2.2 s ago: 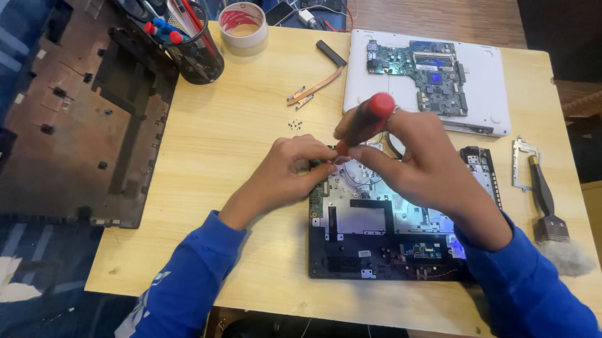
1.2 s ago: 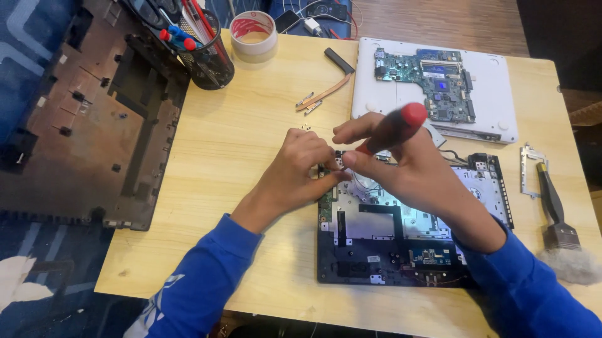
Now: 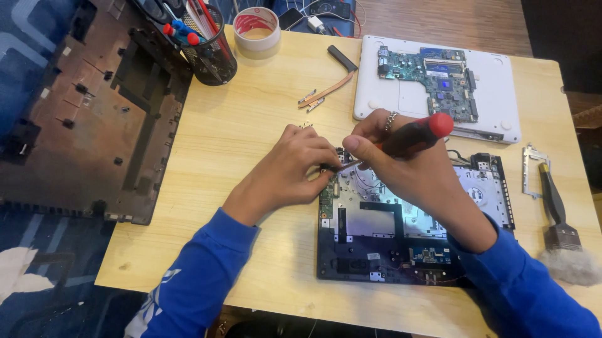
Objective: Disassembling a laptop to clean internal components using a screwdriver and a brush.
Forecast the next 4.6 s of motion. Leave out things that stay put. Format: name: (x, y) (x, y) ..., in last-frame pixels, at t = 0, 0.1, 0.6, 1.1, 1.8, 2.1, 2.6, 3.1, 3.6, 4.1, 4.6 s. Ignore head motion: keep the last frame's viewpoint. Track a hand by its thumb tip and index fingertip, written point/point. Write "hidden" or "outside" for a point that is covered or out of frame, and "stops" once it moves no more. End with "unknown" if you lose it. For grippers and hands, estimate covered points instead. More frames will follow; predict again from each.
red and black screwdriver: (403, 142) (404, 140) (444, 141) (500, 173) (494, 191) (492, 191) (496, 193) (498, 194) (490, 199) (491, 198) (492, 194)
left hand: (332, 175)/(339, 173) (332, 174)/(339, 173) (339, 171)/(332, 170) (340, 172)/(337, 171) (346, 156)/(340, 160) (332, 171)/(335, 171) (334, 172)/(337, 169) (303, 145)/(297, 148) (272, 141)/(272, 153) (288, 147)/(284, 155) (276, 138)/(287, 144)
right hand: (346, 140)/(355, 150) (347, 139)/(356, 150) (376, 132)/(386, 143) (461, 148)/(445, 167) (457, 173)/(435, 179) (459, 174)/(434, 177) (457, 173)/(431, 181) (457, 173)/(438, 182) (451, 179)/(432, 187) (448, 177)/(433, 185) (446, 172)/(435, 180)

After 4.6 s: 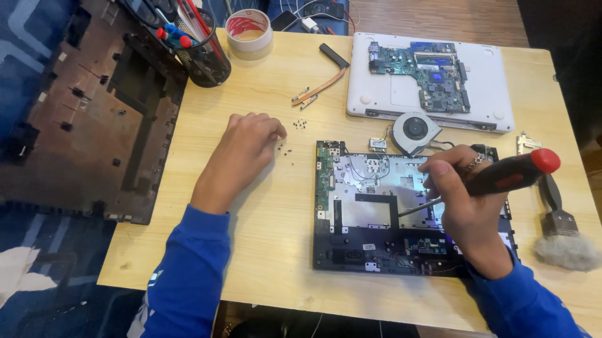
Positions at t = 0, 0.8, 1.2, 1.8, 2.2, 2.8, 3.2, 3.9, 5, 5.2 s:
red and black screwdriver: (484, 182) (483, 186) (482, 187) (481, 183) (483, 181) (410, 152) (424, 183) stops
black-handled brush with fluffy bristles: (557, 216) (557, 216) (557, 216) (557, 216) (557, 216) (557, 216) (557, 216) (559, 145) (466, 178) (429, 179)
small green circuit board: (323, 153) (323, 153) (323, 153) (323, 153) (323, 153) (327, 147) hidden hidden (350, 156) hidden
left hand: (271, 136)/(282, 142) (277, 133)/(273, 140) (277, 136)/(277, 137) (279, 138)/(289, 129) (348, 160)/(323, 146) (319, 153)/(328, 145) (328, 161)/(353, 151) (358, 168)/(391, 160) (341, 160)/(337, 167) (351, 174)/(346, 182)
right hand: (437, 162)/(427, 171) (436, 165)/(427, 174) (436, 166)/(428, 174) (433, 165)/(421, 174) (429, 165)/(420, 172) (401, 161)/(410, 135) (474, 137)/(506, 122) (551, 119)/(583, 105) (453, 175)/(511, 176) (405, 182)/(453, 177)

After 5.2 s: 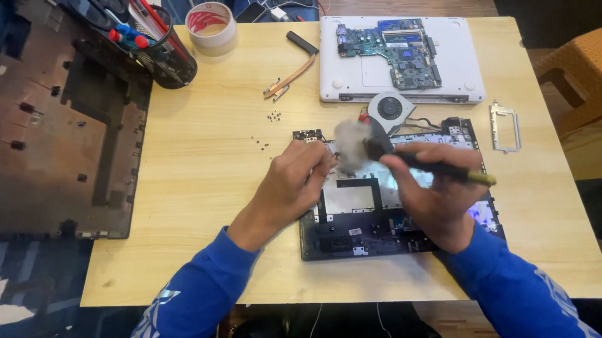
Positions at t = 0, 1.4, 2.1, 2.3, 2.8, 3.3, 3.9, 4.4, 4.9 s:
black-handled brush with fluffy bristles: (404, 158) (393, 169) (432, 167) (390, 199) (394, 193) (416, 177) (404, 182) (406, 172) (383, 194)
long green circuit board with ports: hidden (301, 163) (331, 181) (323, 188) (324, 184) (327, 180) (323, 184) (328, 184) (327, 154)
left hand: (327, 161)/(323, 170) (312, 161)/(288, 187) (322, 166)/(328, 188) (325, 154)/(327, 177) (330, 152)/(322, 181) (336, 162)/(326, 187) (327, 157)/(331, 181) (329, 159)/(331, 186) (324, 150)/(329, 166)
right hand: (381, 164)/(427, 153) (371, 170)/(380, 161) (403, 158)/(421, 156) (368, 196)/(396, 188) (370, 187)/(371, 194) (412, 158)/(398, 175) (394, 175)/(388, 183) (393, 159)/(388, 170) (365, 195)/(367, 193)

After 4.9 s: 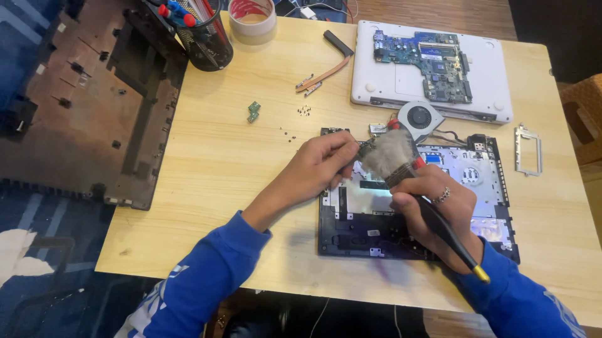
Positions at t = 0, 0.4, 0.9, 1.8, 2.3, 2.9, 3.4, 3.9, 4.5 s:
red and black screwdriver: (416, 158) (416, 158) (416, 158) (416, 158) (416, 158) (416, 158) (416, 158) (424, 146) (528, 161)
black-handled brush with fluffy bristles: (416, 194) (390, 213) (436, 177) (374, 198) (564, 131) (520, 146) (524, 156) stops
long green circuit board with ports: (362, 150) (352, 147) (330, 121) (248, 100) (251, 100) (249, 97) (245, 104) stops
left hand: (356, 146)/(358, 164) (351, 150)/(366, 143) (328, 133)/(330, 117) (256, 99)/(240, 102) (260, 106)/(245, 99) (252, 102)/(244, 97) (350, 163)/(340, 123) (356, 172)/(359, 133) (357, 169)/(355, 154)
right hand: (394, 194)/(394, 194) (369, 219)/(366, 210) (415, 171)/(418, 165) (355, 200)/(349, 192) (544, 134)/(529, 140) (493, 130)/(528, 126) (413, 150)/(429, 134) (412, 160)/(420, 157) (474, 160)/(540, 145)

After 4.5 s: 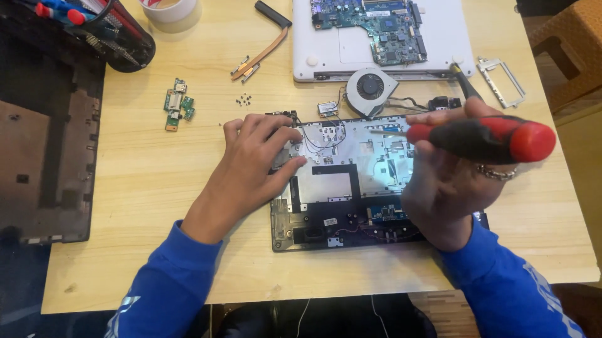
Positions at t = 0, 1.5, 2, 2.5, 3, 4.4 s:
red and black screwdriver: (461, 137) (221, 9) (215, 4) (207, 23) (197, 22) (187, 49)
left hand: (303, 161)/(299, 144) (298, 148)/(302, 127) (298, 149)/(299, 126) (298, 149)/(300, 126) (298, 147)/(301, 119) (296, 125)/(303, 123)
right hand: (419, 135)/(484, 109) (284, 66)/(302, 21) (291, 58)/(313, 14) (289, 63)/(307, 20) (291, 66)/(308, 21) (296, 97)/(290, 77)

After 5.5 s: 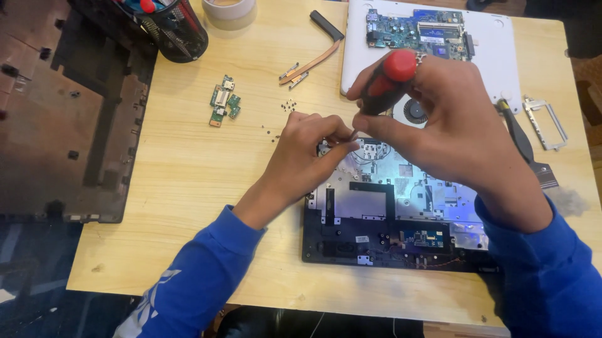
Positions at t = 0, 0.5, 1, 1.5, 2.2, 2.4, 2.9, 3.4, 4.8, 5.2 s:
red and black screwdriver: (381, 92) (388, 106) (395, 95) (399, 93) (409, 86) (415, 96) (443, 84) (380, 79) (423, 42) (429, 38)
left hand: (358, 145)/(347, 147) (359, 148)/(352, 146) (354, 145)/(359, 138) (353, 145)/(358, 138) (356, 144)/(365, 127) (358, 143)/(362, 132) (367, 144)/(377, 139) (371, 140)/(354, 140) (347, 149)/(344, 154) (356, 150)/(349, 141)
right hand: (355, 120)/(356, 100) (370, 131)/(361, 116) (383, 126)/(367, 108) (386, 126)/(371, 107) (377, 117)/(380, 75) (376, 130)/(371, 78) (391, 121)/(380, 79) (345, 91)/(366, 63) (383, 85)/(399, 64) (384, 75)/(403, 57)

